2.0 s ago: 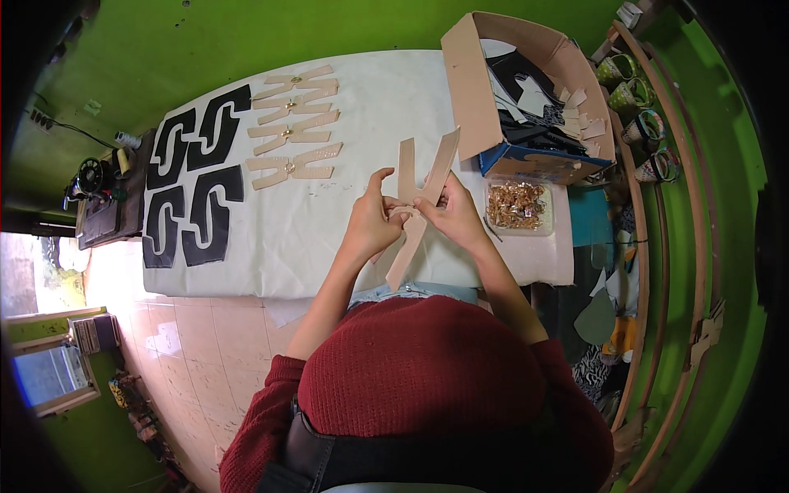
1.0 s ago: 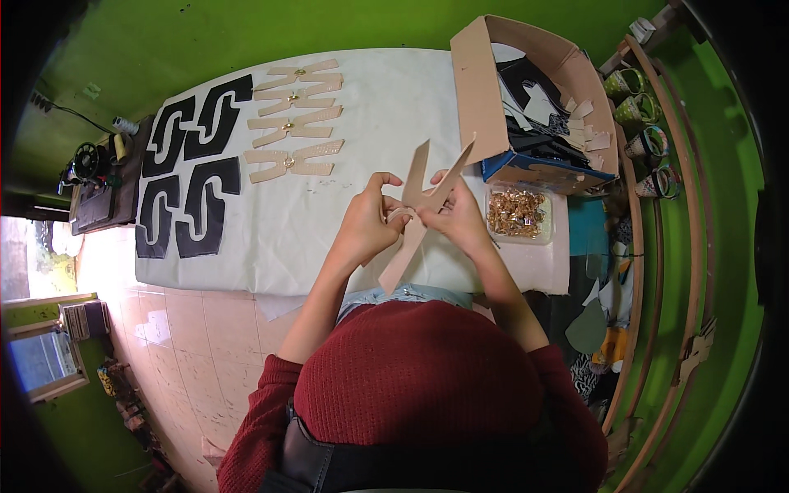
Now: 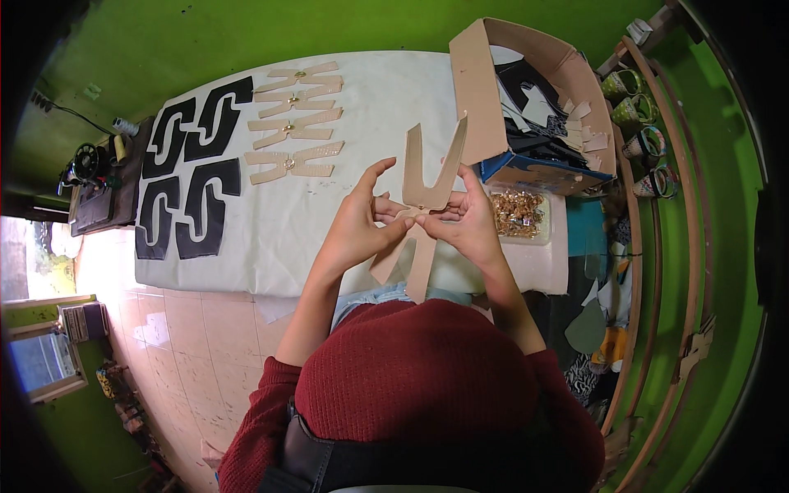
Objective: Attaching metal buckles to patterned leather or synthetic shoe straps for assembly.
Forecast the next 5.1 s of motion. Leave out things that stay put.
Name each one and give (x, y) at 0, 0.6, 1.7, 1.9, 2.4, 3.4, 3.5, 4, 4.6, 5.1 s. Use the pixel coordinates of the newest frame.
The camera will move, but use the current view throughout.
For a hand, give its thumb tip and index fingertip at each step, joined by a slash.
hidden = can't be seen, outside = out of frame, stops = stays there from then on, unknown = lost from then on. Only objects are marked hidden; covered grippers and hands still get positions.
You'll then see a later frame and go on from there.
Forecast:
beige H-shaped strap with gold buckle: (418, 212) (419, 209) (394, 190) (398, 192) (392, 201) (392, 211) (398, 217) (408, 215) (433, 229) (452, 253)
left hand: (411, 222)/(393, 163) (414, 218)/(400, 178) (381, 181)/(373, 159) (363, 185)/(382, 185) (383, 184)/(364, 160) (394, 214)/(372, 155) (401, 223)/(389, 158) (399, 227)/(398, 208) (430, 246)/(427, 227) (449, 271)/(437, 256)
right hand: (419, 219)/(443, 161) (430, 200)/(437, 164) (397, 203)/(395, 186) (396, 203)/(396, 189) (384, 222)/(396, 196) (412, 210)/(416, 183) (412, 204)/(414, 181) (423, 208)/(427, 193) (442, 235)/(450, 207) (455, 263)/(460, 225)

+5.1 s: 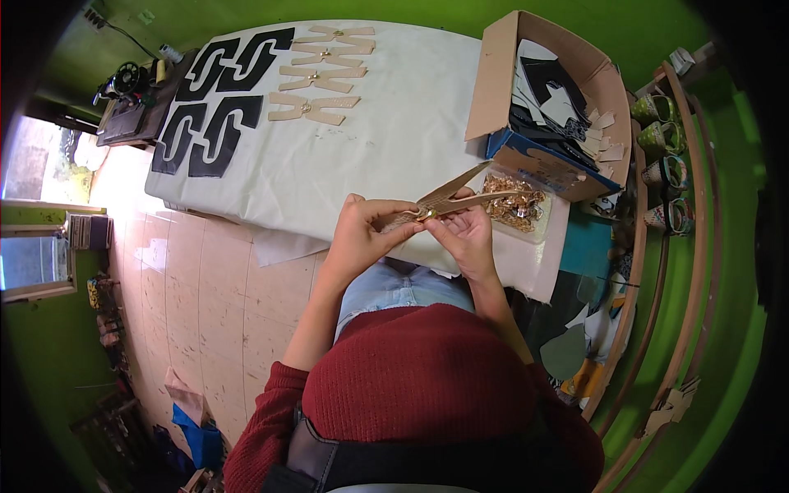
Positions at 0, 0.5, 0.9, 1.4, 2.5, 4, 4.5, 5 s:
beige H-shaped strap with gold buckle: (425, 212) (407, 212) (357, 179) (291, 155) (293, 144) stops
left hand: (418, 228)/(410, 212) (404, 228)/(399, 208) (367, 193)/(359, 185) (297, 166)/(289, 152) (282, 167)/(285, 149) (297, 156)/(290, 134) (288, 157)/(280, 134) (360, 142)/(346, 115)
right hand: (426, 223)/(441, 188) (416, 216)/(431, 183) (374, 188)/(391, 162) (340, 160)/(340, 159) (339, 160)/(339, 158) (313, 167)/(342, 142) (337, 179)/(351, 161) (451, 178)/(451, 166)

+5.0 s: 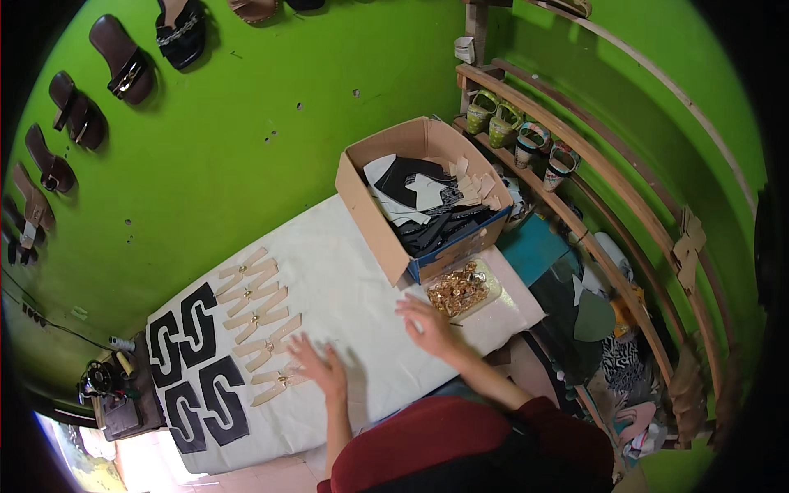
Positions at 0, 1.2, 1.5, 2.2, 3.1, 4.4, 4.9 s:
beige patterned H-shaped strap: hidden (471, 180) (491, 167) (405, 197) (388, 224) (385, 344) (392, 345)
beige patterned H-shaped strap: hidden (473, 184) (492, 171) (413, 192) (459, 174) stops
left hand: (327, 345)/(301, 333) (449, 259)/(438, 244) (452, 259)/(437, 242) (415, 203)/(394, 197) (402, 243)/(381, 233) (390, 347)/(381, 329) (399, 350)/(398, 328)
right hand: (406, 319)/(399, 311) (477, 157)/(475, 153) (488, 124)/(483, 116) (455, 191)/(453, 184) (484, 189)/(479, 178) (481, 274)/(477, 269) (492, 286)/(488, 283)

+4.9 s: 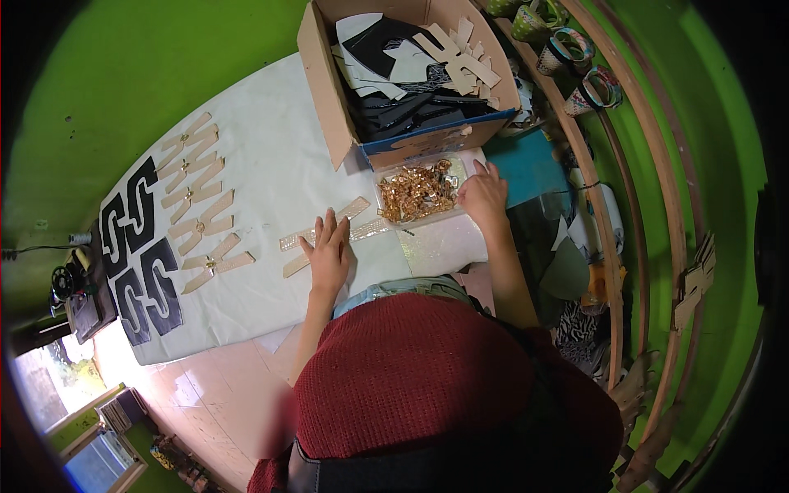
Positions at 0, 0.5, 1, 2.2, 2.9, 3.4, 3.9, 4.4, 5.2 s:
beige patterned H-shaped strap: (333, 238) (333, 238) (332, 239) (328, 236) (328, 236) (329, 238) (328, 243) (291, 252) (273, 253)
small gold metal buckle: hidden hidden (469, 173) (351, 212) (349, 220) (353, 223) (356, 225) (300, 246) (283, 270)
left hand: (340, 245)/(343, 218) (341, 242)/(345, 225) (342, 230)/(344, 218) (345, 219)/(345, 206) (337, 233)/(321, 211) (336, 246)/(324, 227) (334, 252)/(324, 239) (293, 254)/(297, 241) (275, 250)/(270, 239)
right hand: (466, 196)/(462, 191) (460, 198)/(461, 192) (472, 175)/(473, 171) (361, 213)/(353, 202) (351, 222)/(344, 214) (354, 219)/(344, 217) (358, 220)/(352, 219) (304, 241)/(296, 242) (303, 277)/(299, 269)

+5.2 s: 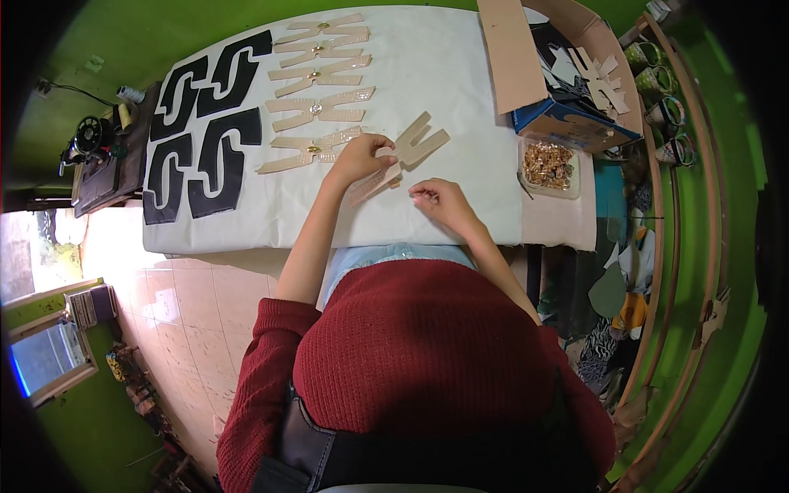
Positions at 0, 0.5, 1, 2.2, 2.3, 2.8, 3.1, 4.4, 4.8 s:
beige patterned H-shaped strap: (398, 163) (382, 158) (386, 129) (417, 128) (417, 128) (426, 124) (427, 123) (433, 118) (433, 118)
small gold metal buckle: (396, 185) (397, 186) (427, 141) (419, 129) (419, 129) (436, 136) (435, 137) (439, 125) (439, 125)
left hand: (396, 162)/(390, 151) (378, 166)/(375, 152) (385, 134)/(382, 128) (424, 139)/(411, 132) (422, 137)/(409, 130) (426, 140)/(419, 122) (422, 141)/(415, 121) (433, 138)/(430, 118) (433, 142)/(434, 122)
right hand: (416, 199)/(413, 191) (399, 190)/(399, 182) (427, 148)/(427, 135) (432, 140)/(433, 125) (430, 142)/(431, 126) (445, 140)/(450, 134) (442, 144)/(446, 135) (444, 136)/(454, 127) (442, 138)/(456, 130)

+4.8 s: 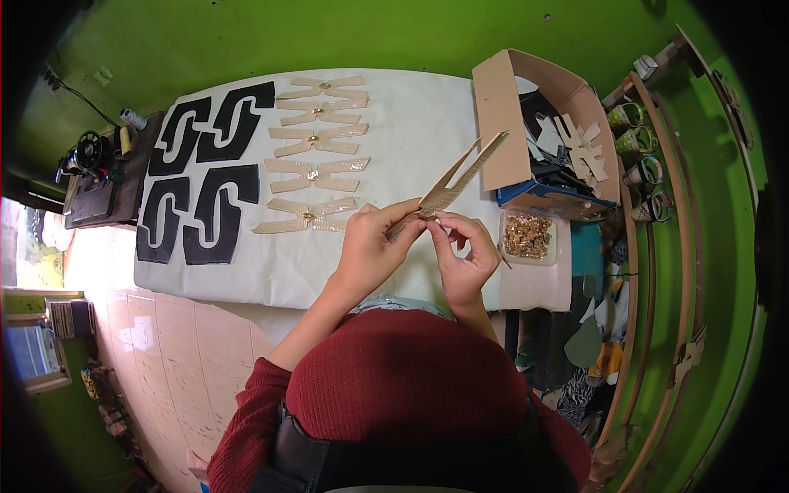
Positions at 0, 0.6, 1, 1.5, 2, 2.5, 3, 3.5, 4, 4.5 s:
beige patterned H-shaped strap: (424, 211) (422, 206) (424, 195) (427, 197) (425, 200) (427, 196) (434, 194) (425, 183) (442, 186) (444, 192)
small gold metal buckle: (429, 216) (427, 211) (431, 198) (437, 205) (428, 207) (429, 207) hidden hidden hidden (449, 185)
left hand: (422, 228)/(424, 209) (418, 220)/(421, 200) (419, 207)/(427, 186) (419, 193)/(423, 201) (418, 197)/(417, 192) (427, 194)/(426, 190) (432, 193)/(433, 186) (415, 169)/(416, 174) (416, 186)/(434, 177) (413, 197)/(437, 183)
right hand: (430, 225)/(444, 220) (434, 215)/(443, 212) (434, 204)/(444, 198) (430, 213)/(442, 198) (426, 217)/(436, 201) (432, 211)/(438, 201) (438, 208)/(442, 194) (427, 190)/(486, 144) (437, 196)/(533, 153) (447, 200)/(515, 184)

